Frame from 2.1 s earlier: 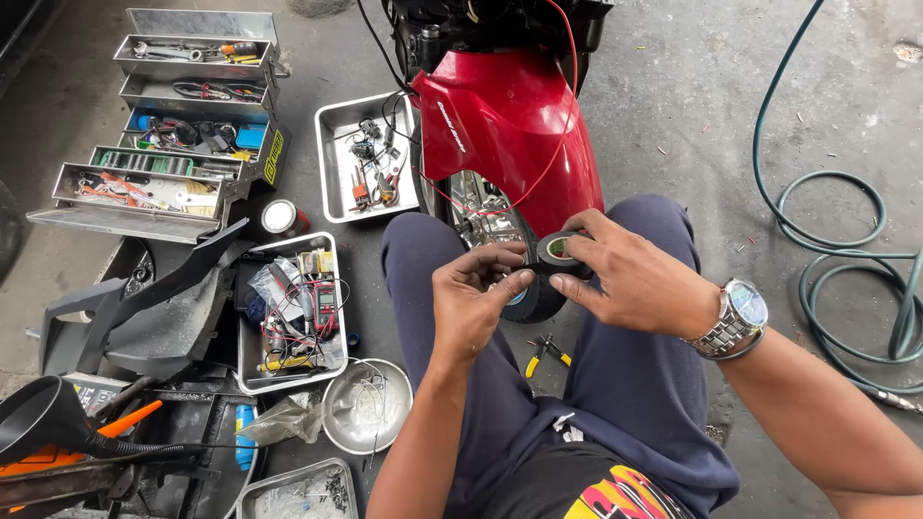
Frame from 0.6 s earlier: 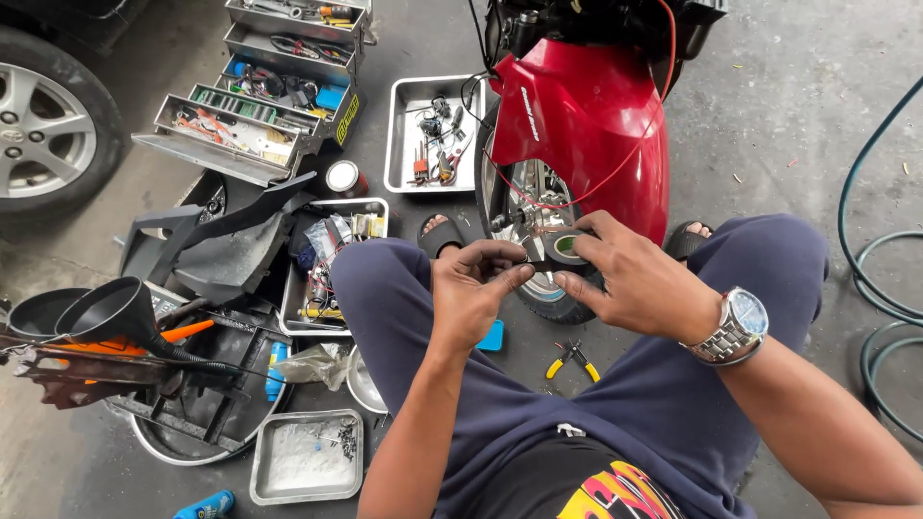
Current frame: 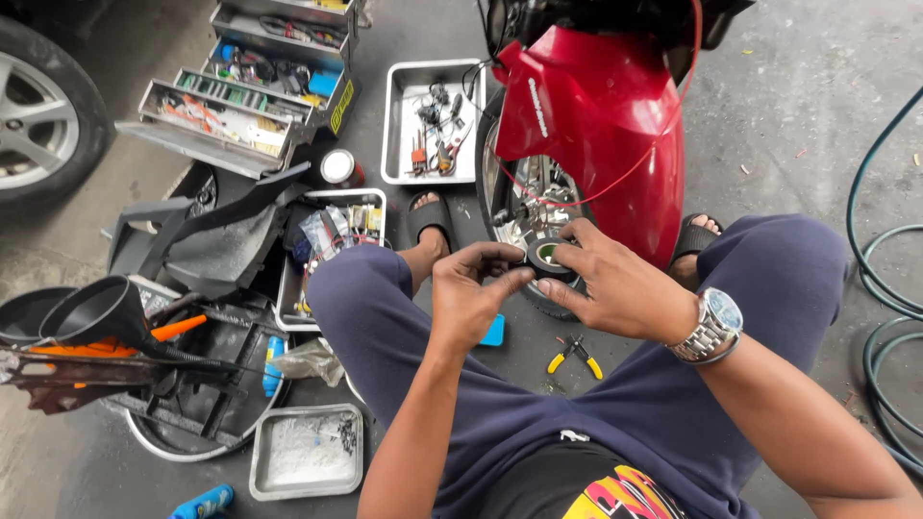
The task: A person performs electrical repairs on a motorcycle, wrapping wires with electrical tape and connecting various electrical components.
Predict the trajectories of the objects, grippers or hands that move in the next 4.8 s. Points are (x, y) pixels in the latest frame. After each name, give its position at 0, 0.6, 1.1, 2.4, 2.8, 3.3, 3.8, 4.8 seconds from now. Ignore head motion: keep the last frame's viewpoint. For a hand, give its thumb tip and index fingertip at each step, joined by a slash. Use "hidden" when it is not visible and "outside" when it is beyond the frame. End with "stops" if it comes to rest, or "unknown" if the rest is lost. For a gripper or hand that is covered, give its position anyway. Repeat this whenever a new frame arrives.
black electrical tape roll: (549, 257) (460, 292) (473, 330) (486, 307) stops
strip of black tape: hidden (372, 233) (405, 236) (564, 37) (581, 21) outside outside (627, 1)
left hand: (537, 273)/(521, 251) (381, 230)/(370, 221) (412, 235)/(405, 230) (566, 37)/(555, 26) (572, 20)/(569, 7) outside outside (624, 4)/(595, 16)
right hand: (540, 283)/(558, 272) (456, 305)/(456, 286) (474, 339)/(463, 299) (617, 17)/outside outside outside outside outside

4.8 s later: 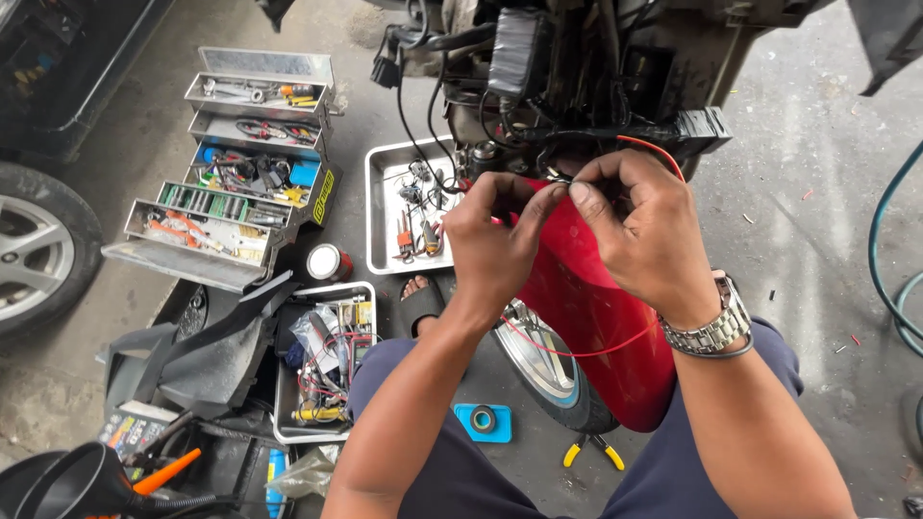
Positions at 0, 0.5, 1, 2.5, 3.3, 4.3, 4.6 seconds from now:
strip of black tape: (565, 185) (552, 178) (559, 165) (547, 172) (533, 186) (537, 173) (536, 188)
left hand: (562, 189)/(533, 199) (546, 184)/(536, 172) (556, 163)/(539, 156) (539, 186)/(545, 182) (522, 183)/(534, 177) (523, 174)/(559, 164) (528, 178)/(538, 178)
right hand: (578, 184)/(580, 181) (567, 184)/(568, 185) (564, 183)/(570, 182) (559, 188)/(561, 190) (541, 189)/(546, 181) (548, 194)/(554, 201) (554, 195)/(554, 202)

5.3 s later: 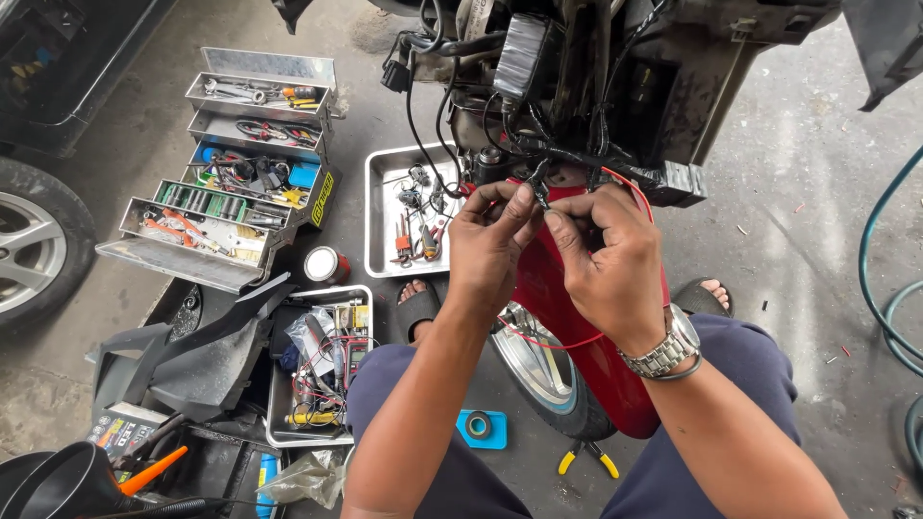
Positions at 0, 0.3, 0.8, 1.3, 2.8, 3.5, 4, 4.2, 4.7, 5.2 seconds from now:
strip of black tape: (541, 196) (549, 197) (554, 190) (549, 201) (550, 207) (548, 200) (558, 203) (560, 202) (563, 201) (545, 194)
left hand: (524, 191)/(522, 190) (548, 185)/(531, 187) (545, 197)/(553, 187) (538, 192)/(530, 179) (544, 211)/(545, 206) (536, 182)/(552, 158) (542, 201)/(545, 188) (547, 202)/(548, 187) (552, 196)/(548, 171) (543, 198)/(544, 178)
right hand: (555, 208)/(555, 214) (557, 209)/(558, 214) (560, 213)/(563, 223) (565, 207)/(568, 215) (570, 208)/(571, 214) (572, 208)/(577, 214) (581, 204)/(580, 208) (580, 207)/(578, 212) (578, 214)/(578, 217) (556, 199)/(555, 193)

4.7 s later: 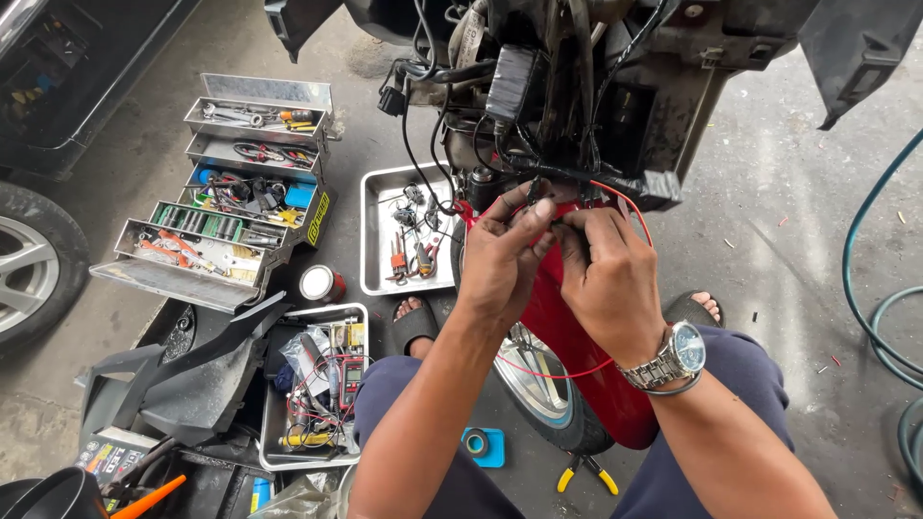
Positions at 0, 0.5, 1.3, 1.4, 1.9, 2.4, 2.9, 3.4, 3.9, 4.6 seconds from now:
long red wire: (645, 228) (645, 228) (645, 228) (645, 228) (645, 228) (645, 228) (645, 228) (645, 228) (645, 228) (517, 302)
strip of black tape: (554, 213) (537, 207) (518, 219) (515, 216) hidden hidden hidden hidden hidden hidden
black wiring harness connector: (659, 187) (659, 187) (649, 199) (648, 200) (643, 205) (641, 212) (639, 218) (639, 218) (642, 246) (643, 245)
left hand: (543, 209)/(539, 186) (535, 211)/(536, 192) (522, 238)/(518, 241) (516, 244)/(513, 244) (311, 370)/(322, 386) (467, 458)/(467, 446) (483, 451)/(481, 452) (351, 432)/(348, 421) (612, 300)/(566, 249) (438, 410)/(438, 412)
right hand: (568, 225)/(568, 228) (547, 211)/(546, 206) (522, 204)/(526, 209) (519, 202)/(523, 209) (556, 204)/(561, 217) (517, 334)/(539, 303) (661, 383)/(677, 359) (620, 243)/(647, 181) (620, 270)/(649, 218) (631, 250)/(654, 234)

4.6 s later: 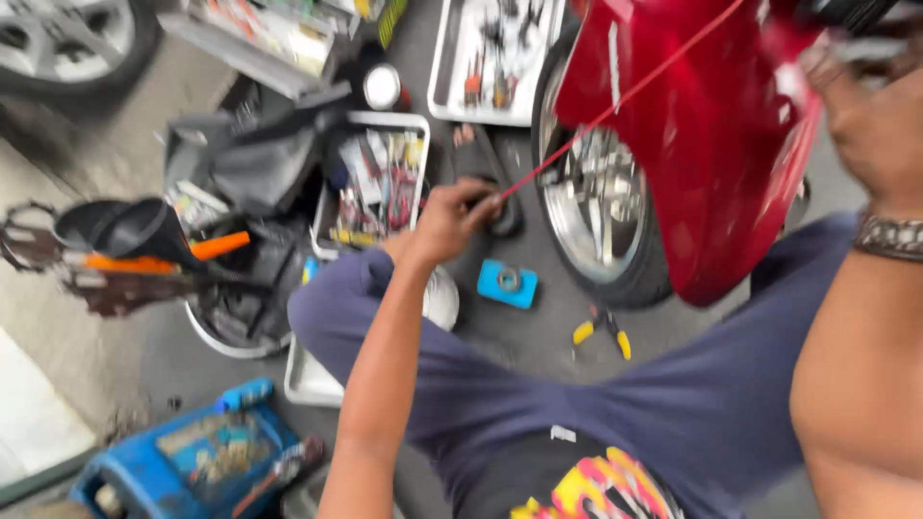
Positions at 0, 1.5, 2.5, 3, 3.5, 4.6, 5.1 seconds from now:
yellow-handled wire cutters: (601, 329) (598, 301) (581, 311) (596, 343) (596, 319) (831, 202) (826, 101)
long red wire: (620, 101) (740, 138) outside (719, 86) (719, 86) (758, 28) (755, 74)
black wiring harness connector: (851, 22) hidden outside stops
left hand: (497, 200)/(496, 204) (501, 268)/(501, 254) (737, 51)/(776, 6) (521, 248)/(514, 256) (511, 293)/(509, 249) (726, 79)/(771, 51) (769, 110)/(841, 36)
right hand: (812, 44)/(867, 18) (620, 367)/(628, 353) (579, 320)/(580, 307) (594, 339)/(603, 338) (592, 332)/(605, 326) (815, 215)/(798, 148) (818, 124)/(821, 122)

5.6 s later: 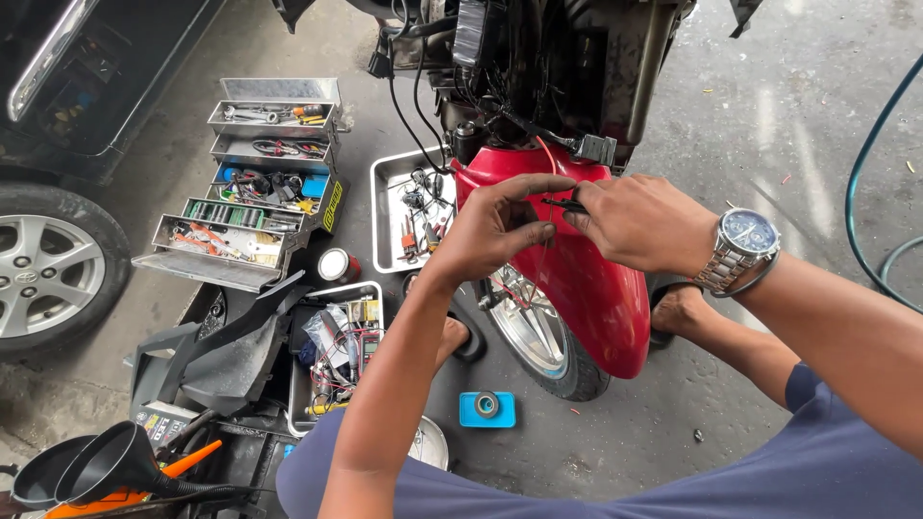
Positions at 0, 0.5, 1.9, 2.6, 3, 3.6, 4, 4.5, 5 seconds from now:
black electrical tape roll: (487, 405) (487, 405) (478, 407) (454, 407) (475, 388) (507, 272) (536, 260) (570, 288) (562, 290)
yellow-handled wire cutters: (571, 206) (569, 408) (573, 416) stops
long red wire: (551, 202) (543, 165) stops
left hand: (556, 230)/(569, 181) (488, 254)/(488, 187) (387, 303)/(379, 298) (401, 433)/(394, 420) (451, 409)/(446, 402) (479, 302)/(477, 299) (504, 286)/(501, 270) (522, 302)/(530, 305) (531, 316)/(531, 306)
right hand: (572, 217)/(589, 210) (571, 429)/(559, 407) (490, 420)/(463, 390) (447, 431)/(439, 383) (466, 418)/(458, 359) (498, 306)/(488, 230) (531, 287)/(519, 218) (567, 321)/(543, 254) (556, 331)/(538, 254)

